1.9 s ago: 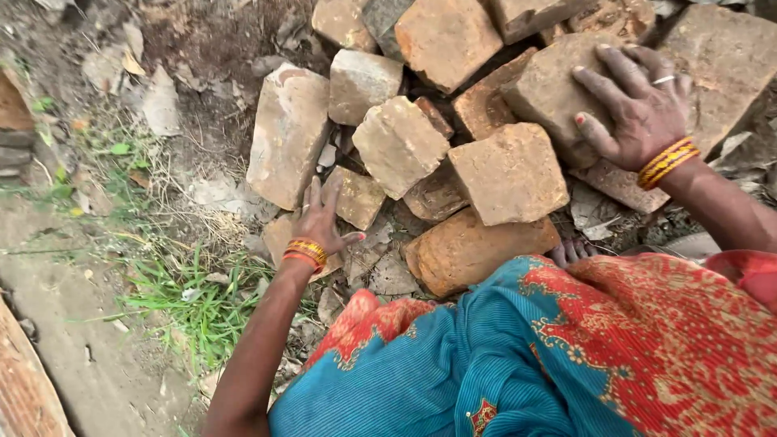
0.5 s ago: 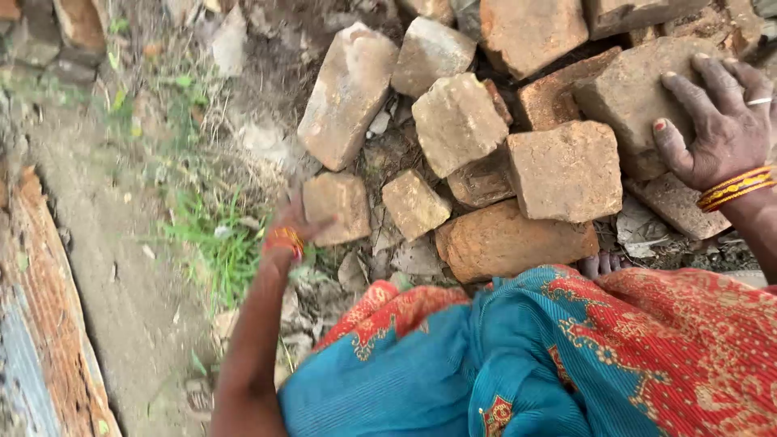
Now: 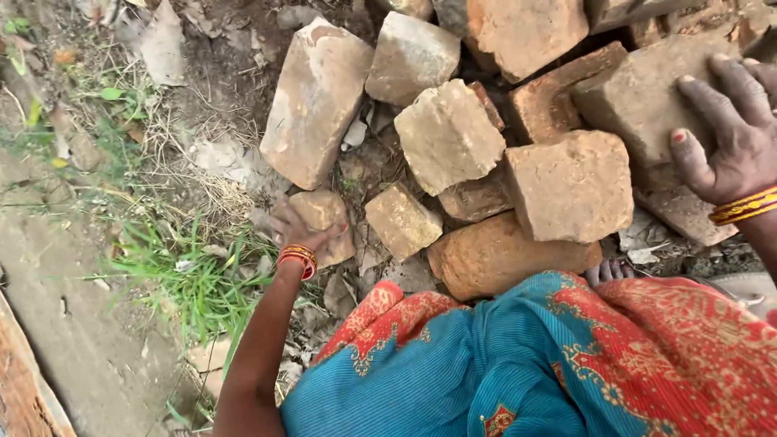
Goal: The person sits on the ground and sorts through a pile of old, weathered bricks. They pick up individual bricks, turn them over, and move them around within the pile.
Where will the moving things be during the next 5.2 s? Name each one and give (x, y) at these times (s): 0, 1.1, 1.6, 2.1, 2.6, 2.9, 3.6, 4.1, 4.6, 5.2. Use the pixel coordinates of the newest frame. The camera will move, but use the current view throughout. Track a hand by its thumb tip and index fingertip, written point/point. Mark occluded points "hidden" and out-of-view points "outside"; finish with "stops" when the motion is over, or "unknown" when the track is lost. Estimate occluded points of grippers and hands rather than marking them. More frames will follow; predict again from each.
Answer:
flat squarish brown brick: (322, 226) (356, 244) stops
long pale brick with white patches: (316, 103) (316, 103) (316, 103) (316, 103) (316, 103) (316, 103) (321, 92) (326, 90) (344, 116) (340, 118)
whitish-grey brick chunk: (412, 58) (412, 58) (422, 37) (434, 44) outside (413, 35) (426, 33) stops
orange-edged half brick: (527, 30) (527, 30) outside (526, 1) outside outside outside stops
left hand: (345, 226)/(272, 193) (422, 115)/(414, 37) (410, 101)/(446, 10) (410, 66)/(453, 26) (394, 83)/outside (377, 102)/(409, 53) (371, 142)/(310, 66) (365, 138)/(307, 58) (352, 152)/(320, 98) (405, 204)/(386, 164)
right hand: (682, 140)/(699, 97) (647, 43)/outside (568, 77)/outside (577, 72)/(479, 17) (524, 43)/outside (564, 59)/(496, 35) (509, 176)/(411, 143) (515, 158)/(419, 144) (497, 186)/(409, 126) (510, 168)/(423, 133)

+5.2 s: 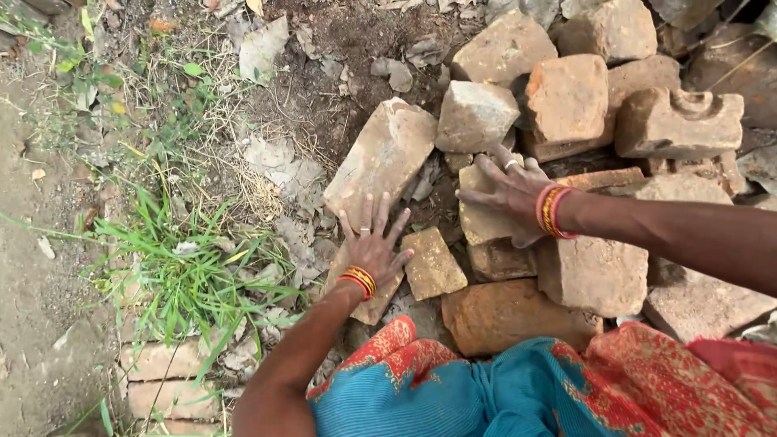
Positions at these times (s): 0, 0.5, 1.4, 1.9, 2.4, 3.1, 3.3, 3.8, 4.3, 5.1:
cream-coloured brick chunk: (492, 203) (404, 112) (436, 44) stops
tan half brick with stamped letters: (592, 274) (592, 274) (592, 274) (584, 263) (569, 252) (457, 187) stops
large grey-brown broken brick: (680, 200) (680, 200) (680, 200) (680, 200) (680, 200) (680, 200) (680, 200) (675, 217) (656, 240) (597, 228)
left hand: (414, 251)/(408, 210) (412, 254)/(409, 213) (405, 246)/(402, 207) (396, 236)/(379, 202) (391, 238)/(373, 205) (386, 232)/(366, 202) (384, 231)/(371, 201) stops
right hand: (521, 245)/(456, 195) (432, 162)/(366, 98) (505, 198)/(470, 163) (579, 328)/(522, 245) (571, 310)/(505, 238) (532, 302)/(490, 280) (607, 334)/(544, 296) (617, 258)/(648, 168) (629, 294)/(594, 211) (643, 210)/(628, 125)

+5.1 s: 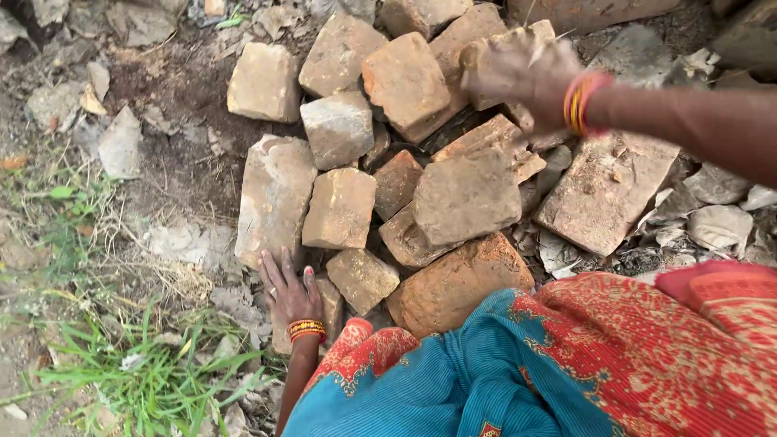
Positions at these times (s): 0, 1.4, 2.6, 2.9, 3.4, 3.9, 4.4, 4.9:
orange-edged half brick: (406, 80) (406, 80) (419, 86) (431, 34) (427, 58) stops
large grey-brown broken brick: (466, 197) (466, 197) (466, 197) (466, 197) (466, 197) (466, 197) (493, 200) (493, 192)
broken brick with round stamp: (510, 63) (531, 72) (519, 92) (519, 92) (509, 81) (516, 86) stops
left hand: (308, 268)/(283, 248) (308, 263)/(279, 243) (324, 260)/(297, 240) (323, 258)/(296, 238) (313, 254)/(286, 233) (296, 269)/(278, 236) (471, 412)/(480, 348) (471, 379)/(480, 322)
right hand: (512, 153)/(460, 86) (480, 113)/(458, 72) (443, 121)/(370, 81) (441, 96)/(400, 4) (530, 115)/(498, 81) (603, 242)/(565, 193) (511, 253)/(438, 188) (514, 238)/(465, 175)

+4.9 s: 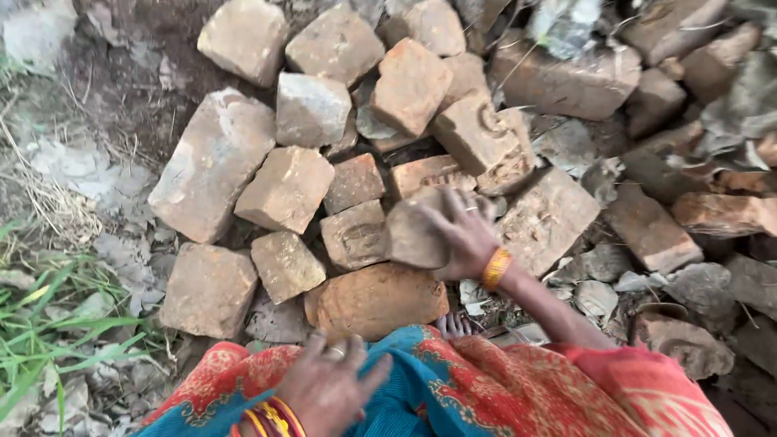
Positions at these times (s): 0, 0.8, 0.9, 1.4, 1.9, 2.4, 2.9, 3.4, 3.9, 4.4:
tan half brick with stamped letters: (285, 189) (285, 189) (285, 189) (285, 189) (285, 189) (285, 189) (285, 189) (285, 189) (253, 190) (267, 210)
large grey-brown broken brick: (435, 231) (464, 229) stops
broken brick with round stamp: (475, 134) (475, 134) (475, 134) (475, 134) (469, 130) (473, 137) (487, 92) (472, 83) (421, 119) (421, 119)
left hand: (358, 409)/(385, 353) (396, 360)/(397, 345) (393, 366)/(397, 350) (390, 373)/(381, 366) (389, 368)/(383, 358) (358, 381)/(361, 351) (362, 415)/(373, 372) (340, 410)/(343, 372) (339, 420)/(350, 377) (351, 408)/(350, 387)
right hand: (438, 280)/(415, 207) (478, 379)/(453, 354) (477, 403)/(451, 381) (475, 294)/(431, 263) (468, 139)/(469, 68) (472, 152)/(474, 86) (490, 126)/(500, 90) (462, 119)/(457, 79) (326, 224)/(255, 196) (313, 211)/(242, 198)

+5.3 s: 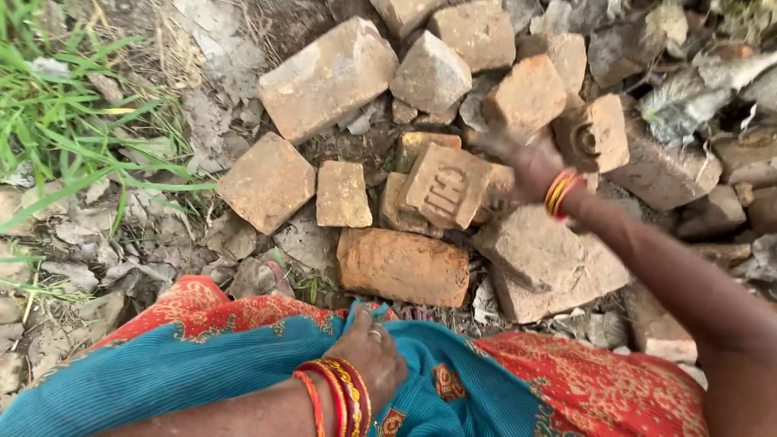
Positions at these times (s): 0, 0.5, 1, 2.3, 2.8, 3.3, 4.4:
small yellowish brick piece: (342, 194) (342, 194) (342, 194) (342, 194) (342, 194) (342, 194) (356, 178)
whitish-grey brick chunk: (431, 73) (431, 73) (431, 73) (407, 76) (424, 82) (402, 87) (402, 87)
orange-edged half brick: (526, 95) (523, 90) (529, 132) stops
tan half brick with stamped letters: (447, 186) (447, 186) (447, 186) (447, 186) (447, 186) (419, 171) (458, 166)
left hand: (383, 385)/(385, 360) (383, 380)/(398, 345) (376, 377)/(393, 346) (402, 362)/(415, 338) (383, 386)/(403, 350) (309, 293)/(348, 257) (339, 219)/(356, 156)
right hand: (484, 197)/(471, 140) (495, 127)/(519, 46) (520, 171)/(517, 100) (408, 106)/(429, 43) (431, 98)/(436, 27) (408, 201)/(380, 154) (440, 216)/(401, 167)

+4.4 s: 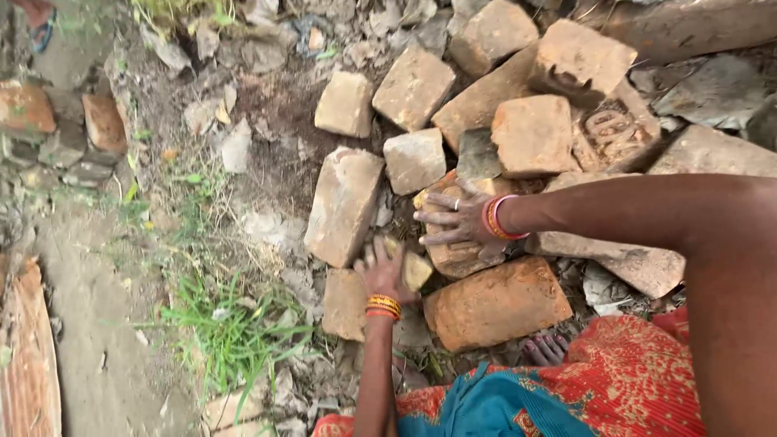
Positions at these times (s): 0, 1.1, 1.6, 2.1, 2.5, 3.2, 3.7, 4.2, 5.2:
small yellowish brick piece: (408, 263) (384, 231) stops
whitish-grey brick chunk: (414, 160) (414, 160) (414, 160) (414, 160) (414, 160) (414, 160) (404, 157) (405, 161) (400, 188)
tan half brick with stamped letters: (459, 222) (443, 232) (435, 238) (430, 244) (390, 273) (393, 273) (388, 258) (395, 258) (399, 273)
left hand: (415, 303)/(400, 245) (469, 278)/(418, 250) (435, 248)/(413, 237) (433, 249)/(411, 238) (379, 261)/(371, 255) (387, 252)/(375, 238) (363, 244)/(364, 242) (369, 249)/(372, 244) (370, 257)/(372, 254)
right hand: (487, 262)/(423, 245) (479, 264)/(413, 222) (471, 273)/(406, 231) (460, 275)/(399, 237) (431, 290)/(360, 269) (492, 283)/(463, 280) (402, 156)/(389, 114) (400, 181)/(382, 130) (466, 157)/(447, 134)

